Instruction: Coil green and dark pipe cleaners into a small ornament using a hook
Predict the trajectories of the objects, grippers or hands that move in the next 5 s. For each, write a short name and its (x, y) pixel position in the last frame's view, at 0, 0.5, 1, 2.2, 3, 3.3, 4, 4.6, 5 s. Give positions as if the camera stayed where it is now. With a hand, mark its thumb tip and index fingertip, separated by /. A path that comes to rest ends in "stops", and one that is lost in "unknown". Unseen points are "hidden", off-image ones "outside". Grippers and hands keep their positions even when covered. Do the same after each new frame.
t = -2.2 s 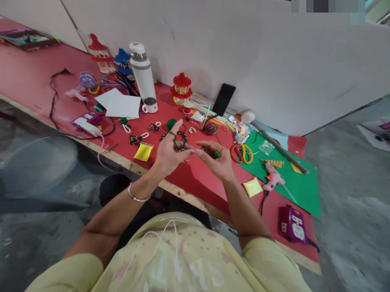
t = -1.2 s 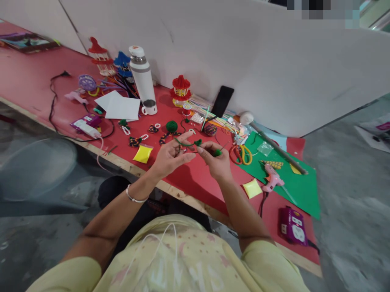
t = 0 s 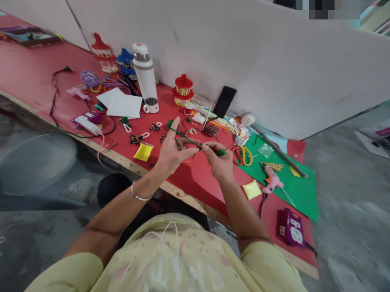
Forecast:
green-handled crochet hook: (219, 152) (220, 154) (220, 150) (216, 160) (218, 159) (224, 156) (215, 157) (210, 154) (213, 148)
small dark green yarn piece: (199, 147) (196, 146) (196, 146) (198, 146) (198, 145) (205, 142) (195, 147) (195, 141) (191, 148)
left hand: (202, 151)/(180, 117) (198, 142)/(179, 118) (197, 141)/(181, 119) (198, 148)/(184, 119) (167, 128)/(173, 116) (184, 141)/(184, 127) (198, 148)/(187, 124) (193, 142)/(187, 122) (190, 147)/(187, 126)
right hand: (202, 144)/(201, 147) (222, 139)/(208, 142) (236, 145)/(214, 147) (201, 153)/(199, 146) (203, 149)/(200, 146) (209, 146)/(206, 142) (202, 152)/(198, 148) (203, 151)/(197, 141) (208, 146)/(197, 147)

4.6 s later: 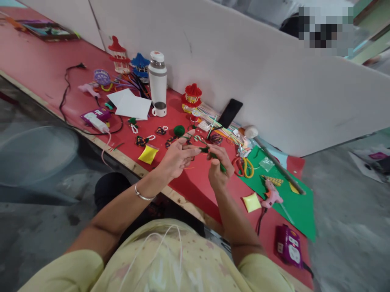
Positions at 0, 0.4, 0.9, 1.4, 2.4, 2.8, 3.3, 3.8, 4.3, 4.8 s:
small dark green yarn piece: (205, 150) (200, 156) (201, 161) (204, 160) (203, 160) (204, 160) stops
left hand: (204, 151)/(197, 130) (201, 156)/(196, 135) (197, 163)/(199, 138) (200, 162)/(200, 139) (201, 163)/(201, 139) (203, 163)/(202, 139) (207, 165)/(205, 141) stops
right hand: (213, 161)/(207, 150) (218, 157)/(205, 155) (219, 158)/(208, 158) (220, 157)/(211, 158) (221, 157)/(210, 158) (221, 158)/(208, 158) (209, 165)/(206, 157) stops

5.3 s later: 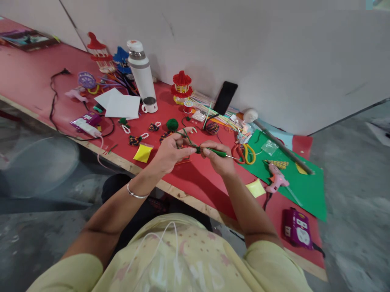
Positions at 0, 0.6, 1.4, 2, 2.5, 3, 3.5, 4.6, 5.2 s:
green-handled crochet hook: (217, 152) (220, 152) (216, 151) (217, 151) (220, 151) (219, 152) (222, 150) (224, 152) (210, 163)
left hand: (198, 152)/(193, 129) (198, 149)/(189, 124) (199, 148)/(187, 124) (199, 150)/(188, 126) (199, 149)/(188, 126) (198, 149)/(185, 124) (198, 152)/(193, 128) (193, 148)/(188, 128) (194, 144)/(184, 125)
right hand: (203, 151)/(201, 146) (206, 147)/(203, 145) (200, 150)/(204, 146) (200, 150)/(205, 146) (210, 144)/(205, 143) (210, 147)/(204, 144) (215, 147)/(209, 147) (209, 149)/(204, 150) (197, 157)/(194, 153)

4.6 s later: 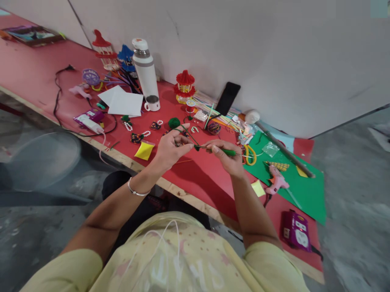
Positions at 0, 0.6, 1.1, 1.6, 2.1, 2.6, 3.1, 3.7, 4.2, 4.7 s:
green-handled crochet hook: (225, 151) (212, 161) (210, 166) (212, 165) (212, 163) (218, 161) (214, 160) (225, 150) (210, 162) (217, 163)
left hand: (195, 146)/(190, 126) (196, 142)/(187, 123) (196, 144)/(188, 123) (195, 144)/(187, 123) (192, 140)/(183, 119) (196, 143)/(187, 123) (202, 145)/(194, 127) (198, 152)/(196, 131) (198, 144)/(194, 127) (192, 148)/(191, 131)
right hand: (211, 148)/(206, 148) (199, 155)/(195, 151) (196, 156)/(192, 149) (196, 159)/(193, 152) (198, 156)/(194, 150) (206, 157)/(199, 153) (203, 155)/(200, 147) (217, 149)/(210, 151) (197, 157)/(193, 153) (202, 160)/(196, 158)

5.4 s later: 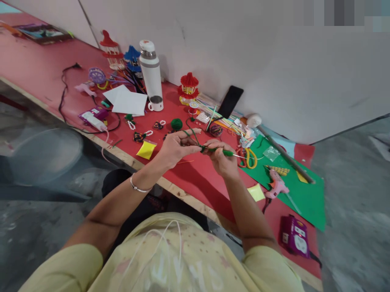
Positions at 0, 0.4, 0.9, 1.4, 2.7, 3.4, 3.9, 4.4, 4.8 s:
green-handled crochet hook: (224, 152) (222, 160) (216, 161) (215, 149) (216, 150) (205, 155) (217, 157) (225, 157) (216, 153)
small dark green yarn piece: (203, 148) (203, 144) (204, 140) (189, 133) (193, 139) (190, 134) (187, 139) (187, 145) (197, 143)
left hand: (203, 151)/(201, 133) (207, 147)/(199, 129) (207, 140)/(200, 125) (190, 133)/(190, 118) (196, 142)/(198, 126) (192, 132)/(194, 122) (187, 138)/(192, 129) (186, 146)/(194, 137) (201, 145)/(201, 131)
right hand: (216, 150)/(207, 148) (207, 156)/(204, 147) (203, 150)/(202, 142) (198, 149)/(195, 138) (203, 145)/(197, 140) (191, 147)/(190, 137) (197, 156)/(194, 145) (208, 157)/(200, 151) (203, 147)/(199, 140)

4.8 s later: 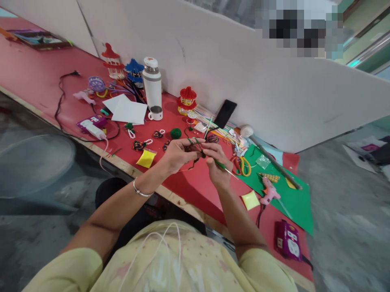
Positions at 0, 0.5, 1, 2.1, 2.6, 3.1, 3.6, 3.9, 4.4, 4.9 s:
green-handled crochet hook: (218, 164) (215, 164) (217, 151) (221, 154) (223, 154) (229, 157) (229, 159) (215, 171) (212, 170) (216, 169)
left hand: (205, 157)/(204, 143) (200, 155)/(199, 147) (202, 158)/(201, 146) (203, 160)/(204, 148) (199, 159)/(203, 151) (199, 159)/(202, 153) (198, 158)/(200, 154) (202, 154)/(199, 145) (201, 151)/(197, 144) (195, 153)/(194, 145)
right hand: (207, 158)/(203, 152) (201, 157)/(200, 151) (216, 147)/(207, 146) (220, 150)/(212, 150) (220, 152)/(213, 153) (220, 154)/(214, 157) (215, 157)/(210, 160) (201, 164)/(198, 159) stops

